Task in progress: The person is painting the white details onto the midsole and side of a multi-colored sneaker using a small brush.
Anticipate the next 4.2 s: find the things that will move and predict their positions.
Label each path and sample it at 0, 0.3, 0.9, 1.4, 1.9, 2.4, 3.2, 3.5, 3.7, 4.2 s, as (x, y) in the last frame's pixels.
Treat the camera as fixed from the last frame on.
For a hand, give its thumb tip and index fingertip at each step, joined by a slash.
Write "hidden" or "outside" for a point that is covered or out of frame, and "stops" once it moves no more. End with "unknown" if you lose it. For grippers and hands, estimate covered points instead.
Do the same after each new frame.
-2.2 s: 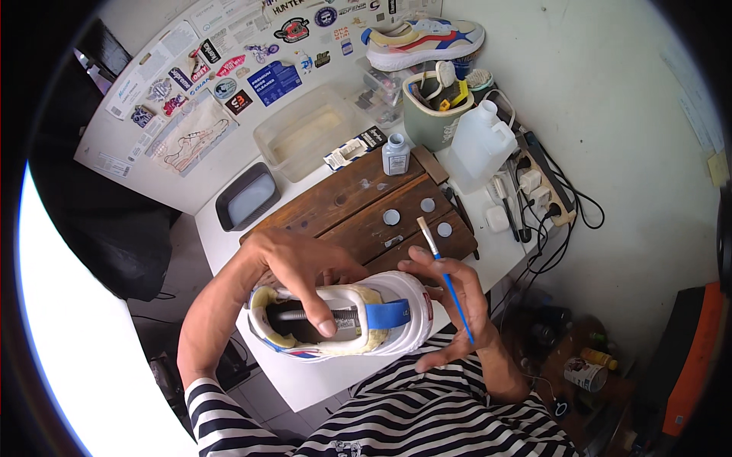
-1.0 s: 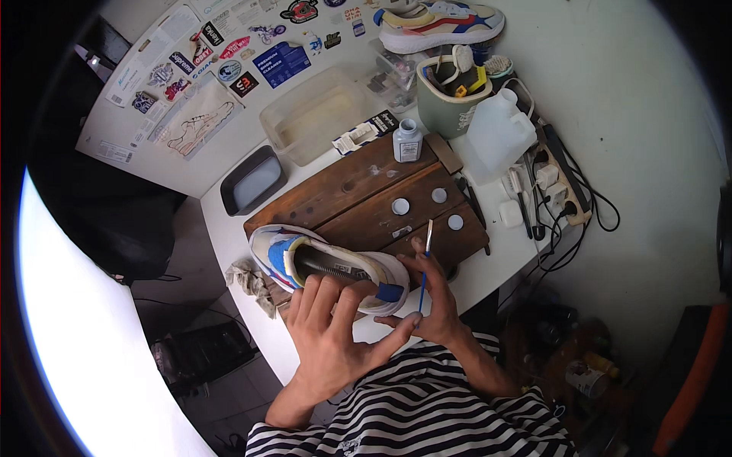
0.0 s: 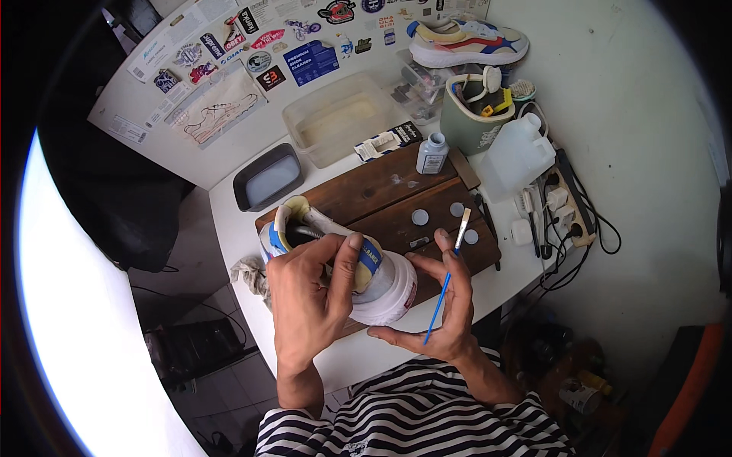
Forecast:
multi-colored sneaker: (340, 260) (332, 254) (310, 255) (317, 261) (321, 258) (317, 257) (307, 257) stops
small blue-handled paintbrush: (448, 276) (496, 253) (461, 203) (450, 200) (449, 199) (474, 288) (440, 320) (443, 323) (439, 326) (431, 335)
left hand: (354, 239)/(347, 255) (330, 211)/(331, 235) (302, 204)/(309, 228) (347, 238)/(346, 252) (352, 237)/(351, 251) (344, 226)/(343, 242) (339, 228)/(336, 248) stops
right hand: (378, 331)/(451, 251) (466, 260)/(479, 216) (443, 212)/(443, 203) (437, 212)/(437, 203) (440, 210)/(438, 204) (447, 288)/(452, 274) (403, 313)/(414, 299) (402, 313)/(414, 300) (399, 318)/(410, 308) (393, 318)/(403, 311)

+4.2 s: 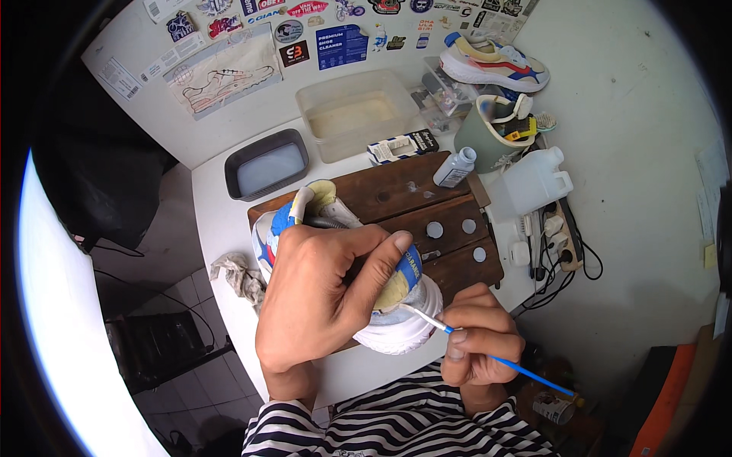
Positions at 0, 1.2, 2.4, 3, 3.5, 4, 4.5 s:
small blue-handled paintbrush: (488, 354) (498, 344) (497, 240) (487, 311) (495, 304) (486, 327) (497, 307)
left hand: (403, 240)/(384, 263) (403, 241)/(387, 261) (377, 238)/(366, 256) (376, 264)/(355, 263) (376, 270)/(352, 263) unknown
right hand: (442, 338)/(463, 331) (448, 331)/(472, 325) (471, 237)/(474, 228) (457, 314)/(461, 301) (458, 311)/(462, 297) (449, 321)/(459, 307) (459, 309)/(466, 294)

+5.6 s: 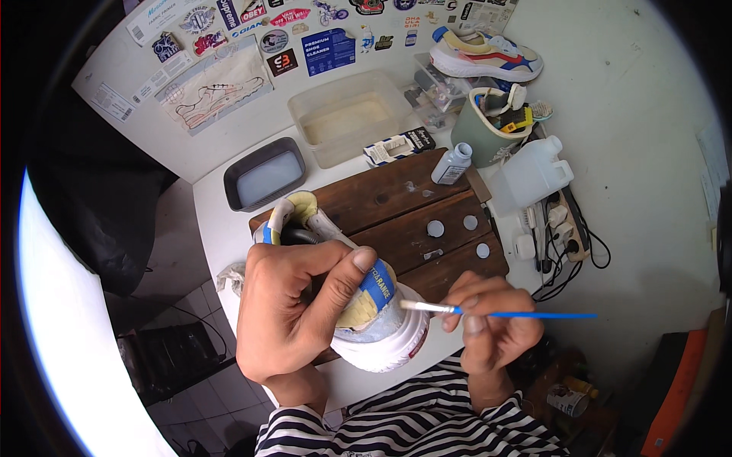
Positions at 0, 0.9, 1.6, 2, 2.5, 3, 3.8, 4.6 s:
small blue-handled paintbrush: (500, 314) (496, 229) (503, 330) (491, 357) (497, 350) (486, 368) (489, 371) (500, 346)
left hand: (377, 250)/(369, 265) (376, 250)/(365, 270) (383, 272)/(361, 272) (378, 250)/(369, 269) (385, 249)/(372, 268) stops
right hand: (465, 310)/(476, 298) (471, 231)/(473, 224) (462, 329)/(473, 316) (451, 348)/(462, 336) (446, 347)/(465, 332) (437, 357)/(455, 345) (437, 356)/(455, 343) (441, 344)/(462, 328)

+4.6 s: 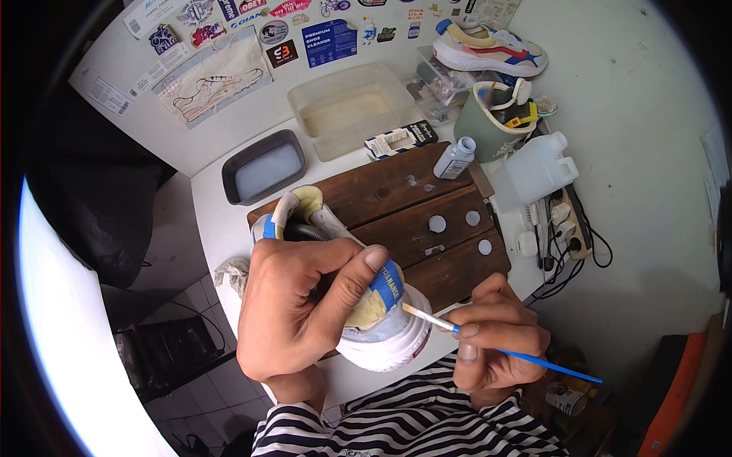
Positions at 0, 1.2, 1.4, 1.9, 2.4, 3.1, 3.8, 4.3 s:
multi-colored sneaker: (348, 280) (349, 281) (352, 281) (346, 281) (345, 298) (353, 305) stops
small blue-handled paintbrush: (503, 348) (494, 359) (530, 271) (478, 212) (528, 289) (501, 323) (502, 331) (494, 323)
left hand: (384, 250)/(375, 267) (385, 257)/(370, 263) (384, 247)/(373, 261) (379, 251)/(366, 271) (379, 272)/(369, 286) (368, 289)/(362, 295) (372, 298)/(347, 294) (366, 288)/(352, 285)
right hand: (441, 344)/(464, 329) (453, 345)/(467, 333) (487, 265)/(495, 256) (458, 221)/(459, 214) (517, 282)/(518, 271) (466, 329)/(473, 319) (462, 333)/(474, 319) (458, 328)/(469, 317)

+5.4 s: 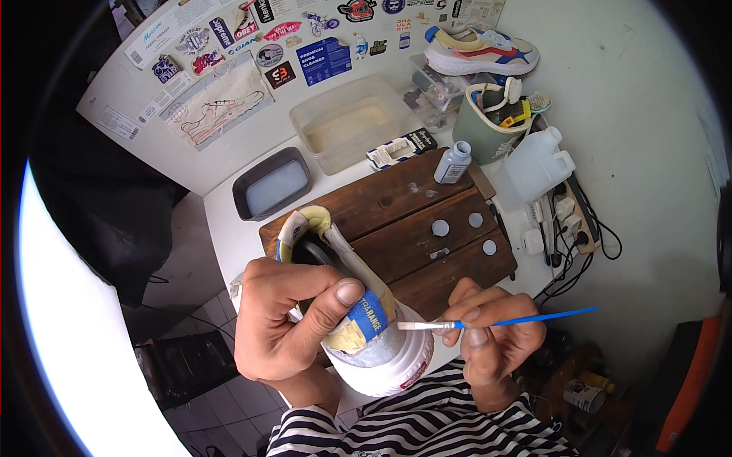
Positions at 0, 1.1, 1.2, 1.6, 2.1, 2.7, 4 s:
small blue-handled paintbrush: (499, 323) (487, 222) (504, 228) (493, 314) (482, 318) (487, 335) (490, 380)
left hand: (367, 305)/(345, 295) (360, 279)/(355, 289) (358, 282)/(354, 290) (352, 281)/(331, 282) (348, 287)/(319, 279) (348, 289)/(320, 278) (346, 293)/(321, 283)
right hand: (459, 330)/(470, 313) (465, 226)/(467, 220) (483, 230)/(485, 221) (467, 324)/(471, 311) (452, 330)/(454, 317) (448, 340)/(457, 327) (433, 383)/(445, 360)

